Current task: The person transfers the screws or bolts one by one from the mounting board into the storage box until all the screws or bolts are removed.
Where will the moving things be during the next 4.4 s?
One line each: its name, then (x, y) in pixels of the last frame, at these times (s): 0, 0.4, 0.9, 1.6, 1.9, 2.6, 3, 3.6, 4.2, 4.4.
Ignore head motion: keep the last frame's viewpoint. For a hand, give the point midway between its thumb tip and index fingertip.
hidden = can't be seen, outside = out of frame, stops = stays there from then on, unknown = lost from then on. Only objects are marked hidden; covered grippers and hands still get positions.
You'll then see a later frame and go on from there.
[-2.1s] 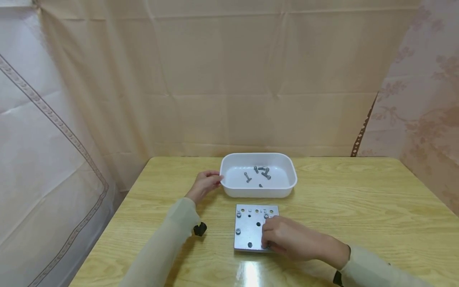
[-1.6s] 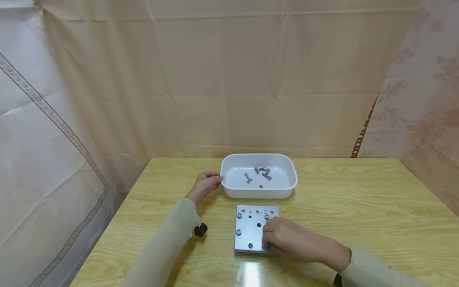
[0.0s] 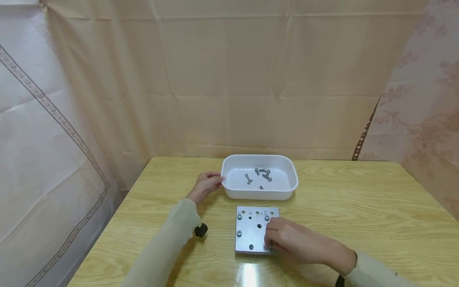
small silver bolt: (271, 246) (271, 245) (272, 244) (270, 231) (268, 224) (266, 206) (268, 194) (265, 180) (257, 171) (257, 168)
right hand: (271, 246) (271, 246) (272, 244) (269, 231) (269, 222) (267, 205) (269, 193) (265, 180) (257, 171) (257, 170)

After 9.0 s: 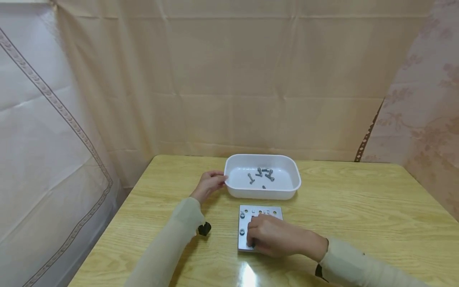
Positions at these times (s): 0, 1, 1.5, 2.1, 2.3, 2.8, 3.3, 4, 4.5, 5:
black bolt: (253, 243) (254, 243) (254, 242) (255, 234) (254, 230) (255, 219) (257, 209) (261, 192) (263, 185) (262, 176)
right hand: (253, 247) (255, 243) (255, 242) (255, 233) (255, 230) (255, 219) (257, 209) (261, 190) (263, 181) (262, 173)

